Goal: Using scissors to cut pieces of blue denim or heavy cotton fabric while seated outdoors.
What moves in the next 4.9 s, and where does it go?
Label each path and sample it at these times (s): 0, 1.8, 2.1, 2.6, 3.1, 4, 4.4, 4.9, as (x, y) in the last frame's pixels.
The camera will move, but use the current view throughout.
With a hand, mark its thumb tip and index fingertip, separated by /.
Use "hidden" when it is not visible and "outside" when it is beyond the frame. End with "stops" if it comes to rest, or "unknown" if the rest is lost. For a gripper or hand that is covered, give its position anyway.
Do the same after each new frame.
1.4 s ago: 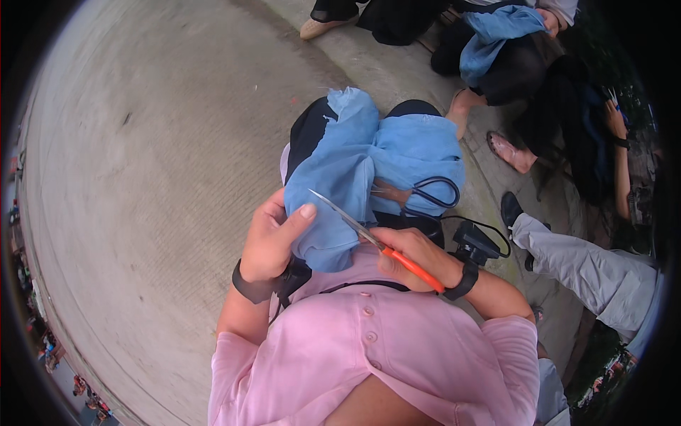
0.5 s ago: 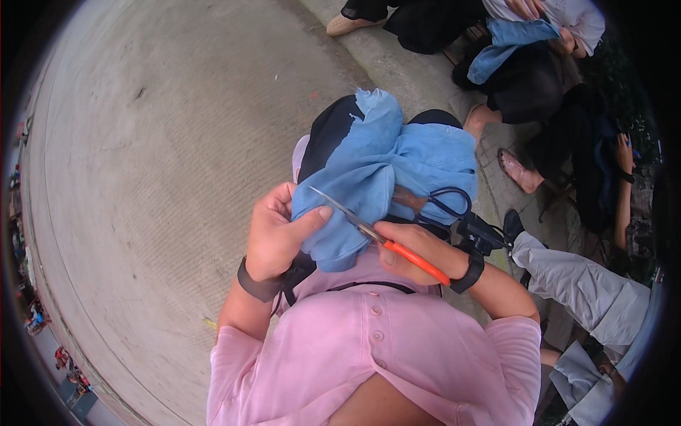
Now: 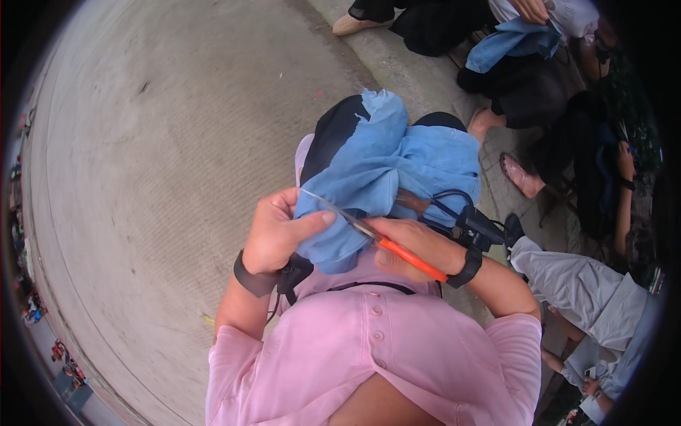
orange-handled scissors: (375, 235) (487, 215) (497, 199) (512, 152) (538, 74) (499, 26) hidden hidden
small blue denim piece: (332, 243) (199, 215) (348, 196) (350, 164) (353, 159) (319, 168) (328, 128) (422, 119)
left hand: (329, 216)/(330, 204) (136, 217)/(148, 200) (303, 151)/(314, 146) (335, 148)/(336, 131) (357, 177)/(356, 163) (306, 138)/(320, 114) (315, 118)/(342, 96) (346, 144)/(343, 123)
right hand: (373, 260)/(365, 231) (464, 218)/(461, 193) (461, 197)/(469, 168) (475, 165)/(487, 139) (519, 86)/(532, 70) (502, 55)/(512, 39) (387, 97)/(362, 48) (484, 70)/(465, 53)

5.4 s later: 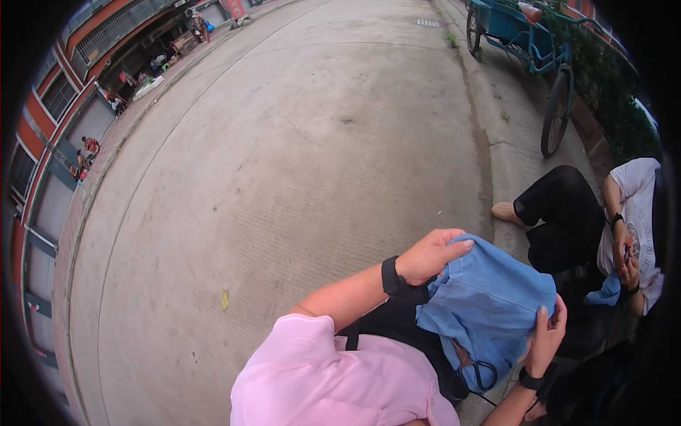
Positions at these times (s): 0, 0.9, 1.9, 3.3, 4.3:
rusty dark-handled scissors: (470, 362) (461, 367) (488, 372) hidden (544, 360)
light blue denim garment: (463, 341) (463, 341) (463, 341) (494, 331) (454, 338)
small blue denim piece: (495, 290) (476, 246) (460, 316) (571, 406) hidden
left hand: (467, 243)/(473, 250) (451, 212)/(471, 206) (442, 389)/(456, 388) (501, 326)/(514, 320) (468, 282)/(464, 268)
right hand: (543, 310)/(553, 299) (449, 385)/(469, 365) (470, 370)/(487, 363) unknown

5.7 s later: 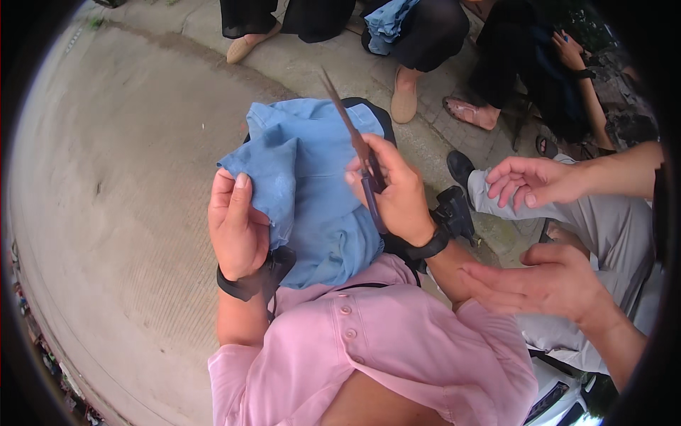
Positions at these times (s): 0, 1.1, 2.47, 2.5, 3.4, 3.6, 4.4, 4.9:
rusty dark-handled scissors: (360, 149) (449, 158) (464, 149) (464, 147) (435, 151) (420, 159) (448, 121) (447, 130)
light blue denim garment: (311, 190) (309, 205) (307, 210) (306, 210) (307, 203) (305, 201) (296, 208) (300, 202)
left hand: (233, 178)/(240, 165) (218, 191)/(231, 176) (230, 156)/(238, 156) (230, 156)/(238, 156) (199, 161)/(205, 153) (198, 163)/(204, 154) (190, 158)/(194, 148) (180, 131)/(181, 122)
right hand: (349, 174)/(361, 134) (450, 182)/(452, 146) (464, 167)/(465, 130) (465, 167)/(466, 130) (431, 173)/(444, 140) (416, 179)/(429, 145) (425, 139)/(442, 103) (415, 149)/(426, 113)

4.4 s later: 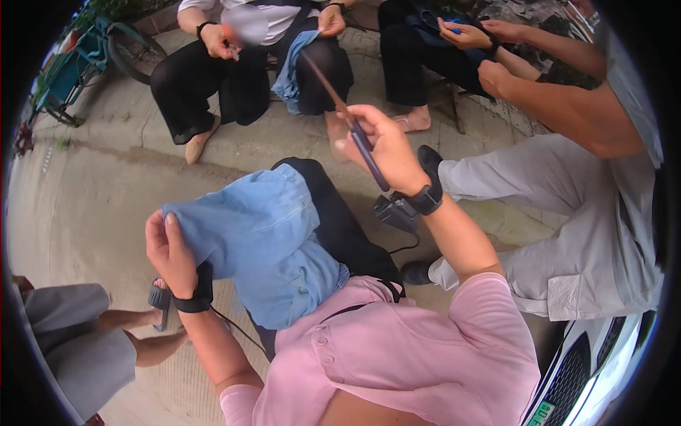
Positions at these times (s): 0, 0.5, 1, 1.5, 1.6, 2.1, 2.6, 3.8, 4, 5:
rusty dark-handled scissors: (351, 124) (349, 130) (349, 124) (337, 134) (332, 136) (311, 156) (311, 153) (336, 132) (331, 137) (291, 176)
left hand: (169, 213)/(172, 208) (159, 191)/(159, 187) (163, 200)/(165, 193) (164, 212)/(169, 206) (166, 213)/(171, 207) (177, 220)/(182, 215) (182, 222)/(185, 216) (184, 221)/(188, 216) (187, 222)/(190, 217) (216, 231)/(213, 225)
right hand: (338, 145)/(342, 113) (330, 154)/(330, 125) (330, 146)/(334, 119) (321, 158)/(327, 125) (318, 161)/(324, 128) (301, 182)/(307, 149) (301, 173)/(301, 145) (327, 150)/(323, 143) (320, 158)/(318, 145) (284, 204)/(280, 176)

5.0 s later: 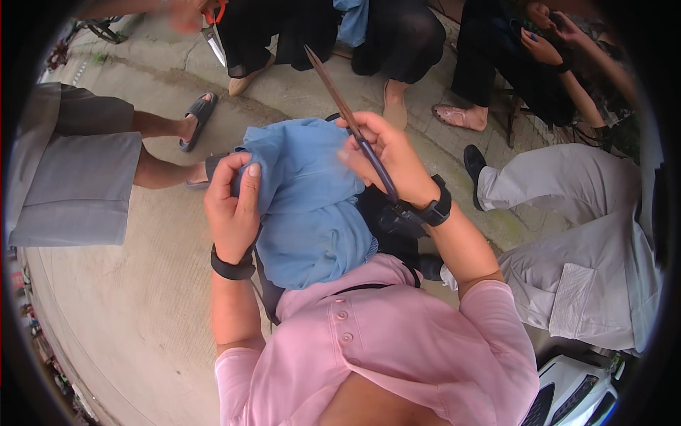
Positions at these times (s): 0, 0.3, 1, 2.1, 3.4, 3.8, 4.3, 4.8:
rusty dark-handled scissors: (354, 130) (316, 157) (325, 143) (370, 150) (357, 145) (357, 141) (358, 143) (371, 148)
light blue denim garment: (309, 202) (302, 208) (302, 208) (309, 189) (311, 196) stops
left hand: (255, 168)/(252, 161) (300, 184)/(301, 162) (215, 164)/(217, 155) (302, 208)/(304, 196) (294, 190)/(292, 182) (295, 190)/(292, 183) unknown
right hand: (340, 157)/(341, 127) (304, 180)/(299, 148) (313, 176)/(305, 139) (357, 173)/(349, 139) (354, 167)/(344, 137) (353, 167)/(344, 135) (354, 167)/(343, 136) (355, 165)/(354, 136)

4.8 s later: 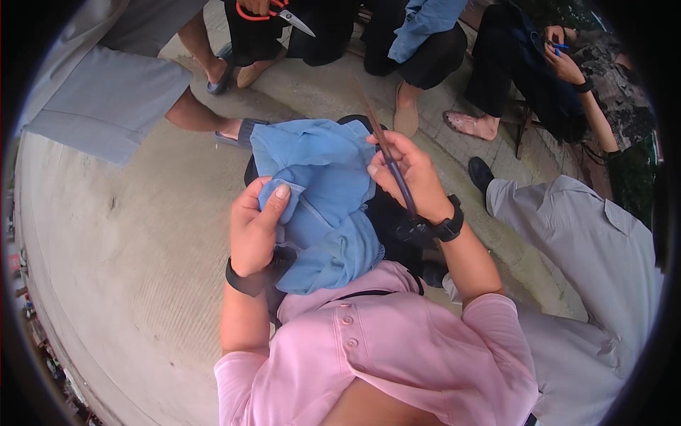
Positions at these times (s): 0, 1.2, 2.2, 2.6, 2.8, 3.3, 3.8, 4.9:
rusty dark-handled scissors: (387, 155) (309, 159) (364, 107) (342, 117) (344, 119) (382, 174) (319, 233) (287, 254)
light blue denim garment: (319, 202) (263, 213) (287, 207) (268, 208) (279, 207) (291, 209) (284, 216) (315, 198)
left hand: (285, 187)/(290, 184) (168, 214)/(182, 183) (207, 180)/(219, 168) (158, 195)/(172, 181) (180, 186)/(194, 171) (204, 174)/(216, 162) (193, 184)/(204, 172) (363, 262)/(371, 256)
right hand: (369, 173)/(370, 141) (296, 178)/(295, 142) (352, 134)/(357, 104) (328, 144)/(329, 113) (332, 144)/(333, 113) (379, 193)/(374, 159) (340, 239)/(324, 227) (251, 161)/(236, 142)

